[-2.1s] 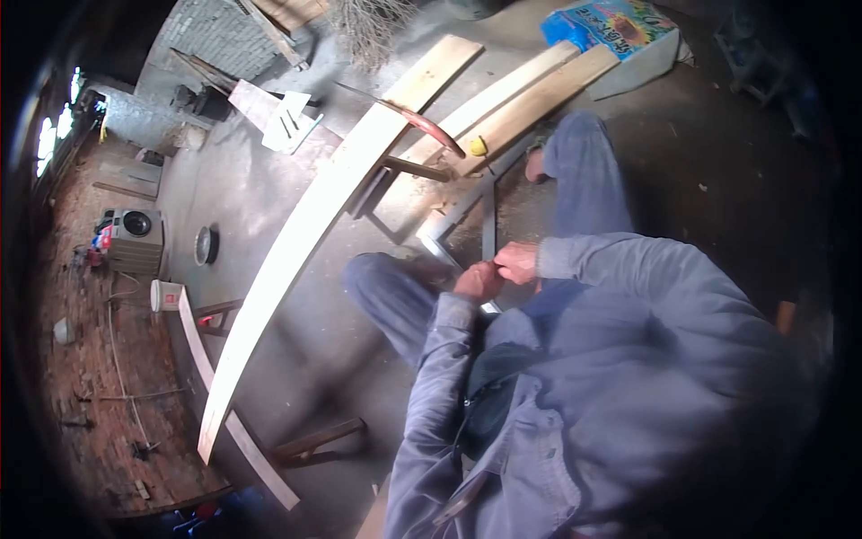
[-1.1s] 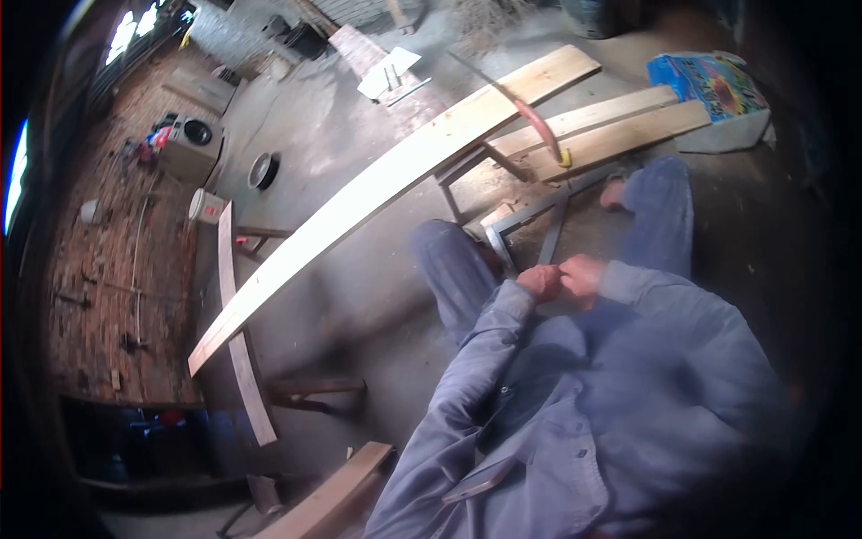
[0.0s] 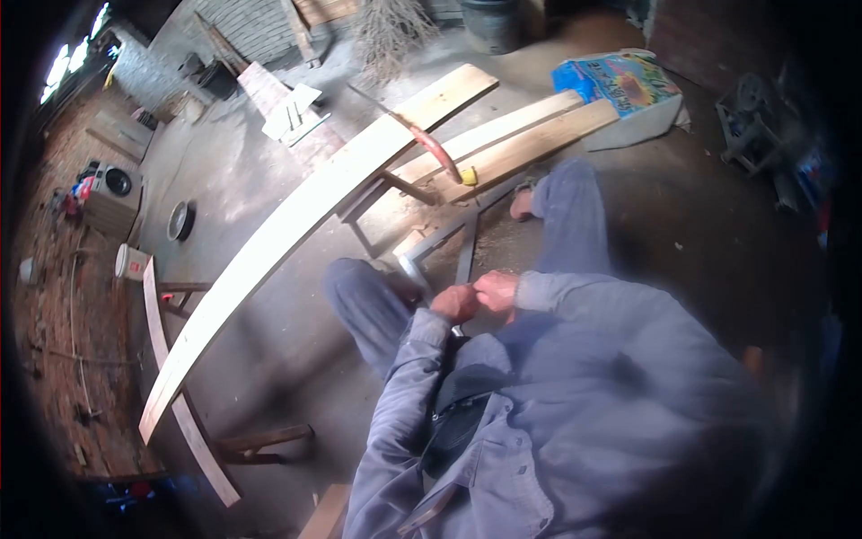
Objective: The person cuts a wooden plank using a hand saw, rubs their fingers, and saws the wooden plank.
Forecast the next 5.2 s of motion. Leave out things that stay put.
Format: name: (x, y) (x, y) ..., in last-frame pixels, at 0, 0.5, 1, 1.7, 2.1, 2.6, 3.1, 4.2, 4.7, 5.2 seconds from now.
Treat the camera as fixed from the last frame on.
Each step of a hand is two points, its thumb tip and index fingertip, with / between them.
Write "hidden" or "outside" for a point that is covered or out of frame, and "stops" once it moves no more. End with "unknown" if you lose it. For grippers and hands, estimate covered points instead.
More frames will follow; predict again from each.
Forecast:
right hand: (481, 297)/(483, 297) (478, 298)/(480, 296) (478, 298)/(480, 297) (479, 299)/(479, 297) (480, 298)/(483, 297) (480, 298)/(481, 296) (492, 305)/(475, 284) (475, 517)/(438, 465) (421, 448)/(397, 408) (480, 469)/(446, 442)

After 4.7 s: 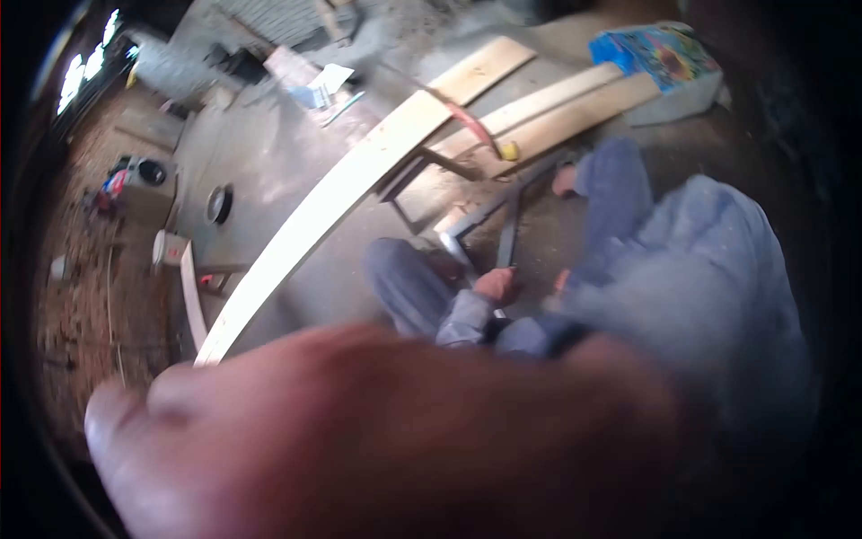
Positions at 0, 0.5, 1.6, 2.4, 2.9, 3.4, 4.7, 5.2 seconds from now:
left hand: (515, 295)/(510, 283) (521, 288)/(514, 277) (518, 287)/(514, 270) (519, 286)/(514, 275) (519, 287)/(516, 274) (522, 283)/(517, 273) (446, 162)/(433, 140) (448, 134)/(402, 99)
right hand: (449, 453)/(427, 412) (507, 477)/(475, 449) (516, 244)/(514, 239) (513, 253)/(512, 257) (512, 256)/(511, 261) (515, 257)/(511, 260) (501, 122)/(502, 115) (453, 117)/(464, 124)

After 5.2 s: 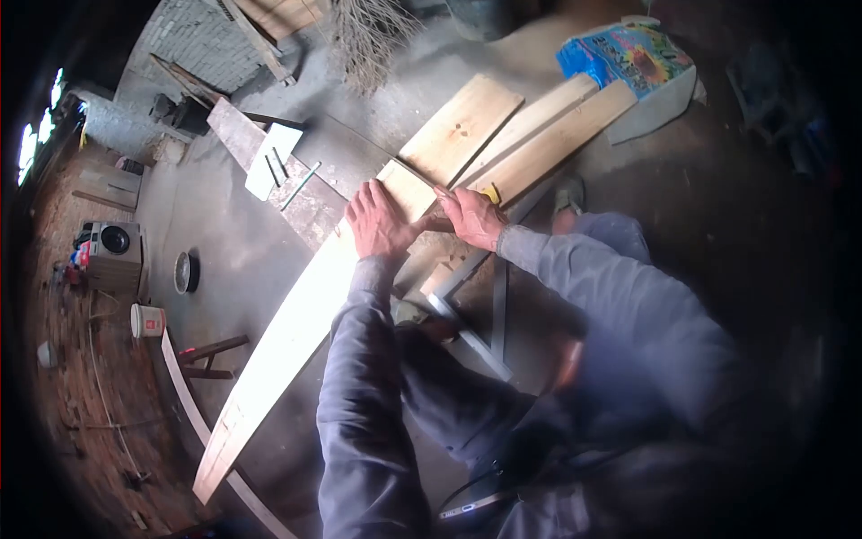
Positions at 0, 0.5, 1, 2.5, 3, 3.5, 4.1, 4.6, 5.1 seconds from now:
hand saw with curved reddish handle: (431, 185) (514, 256) (451, 199) (530, 269) (502, 244) (454, 199) (448, 199) (445, 195) (486, 232)
right hand: (440, 200)/(451, 202) (541, 295)/(548, 289) (471, 231)/(479, 229) (552, 309)/(559, 302) (519, 276)/(521, 269) (467, 226)/(478, 227) (469, 228)/(478, 226) (459, 220)/(469, 218) (511, 266)/(514, 253)

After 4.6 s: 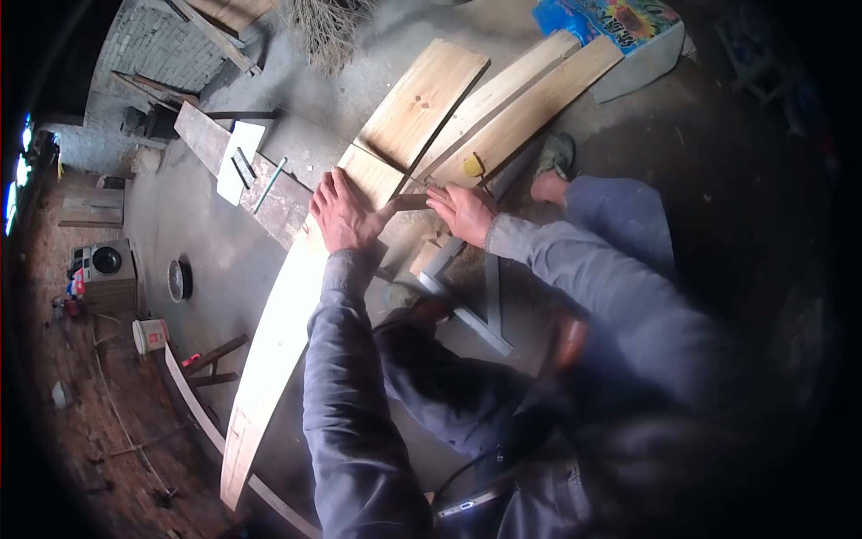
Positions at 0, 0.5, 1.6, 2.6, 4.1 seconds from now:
hand saw with curved reddish handle: (415, 181) (466, 215) (515, 257) (427, 187) (503, 250)
right hand: (433, 205)/(444, 201) (495, 248)/(498, 233) (544, 290)/(549, 275) (446, 217)/(456, 214) (525, 279)/(530, 263)

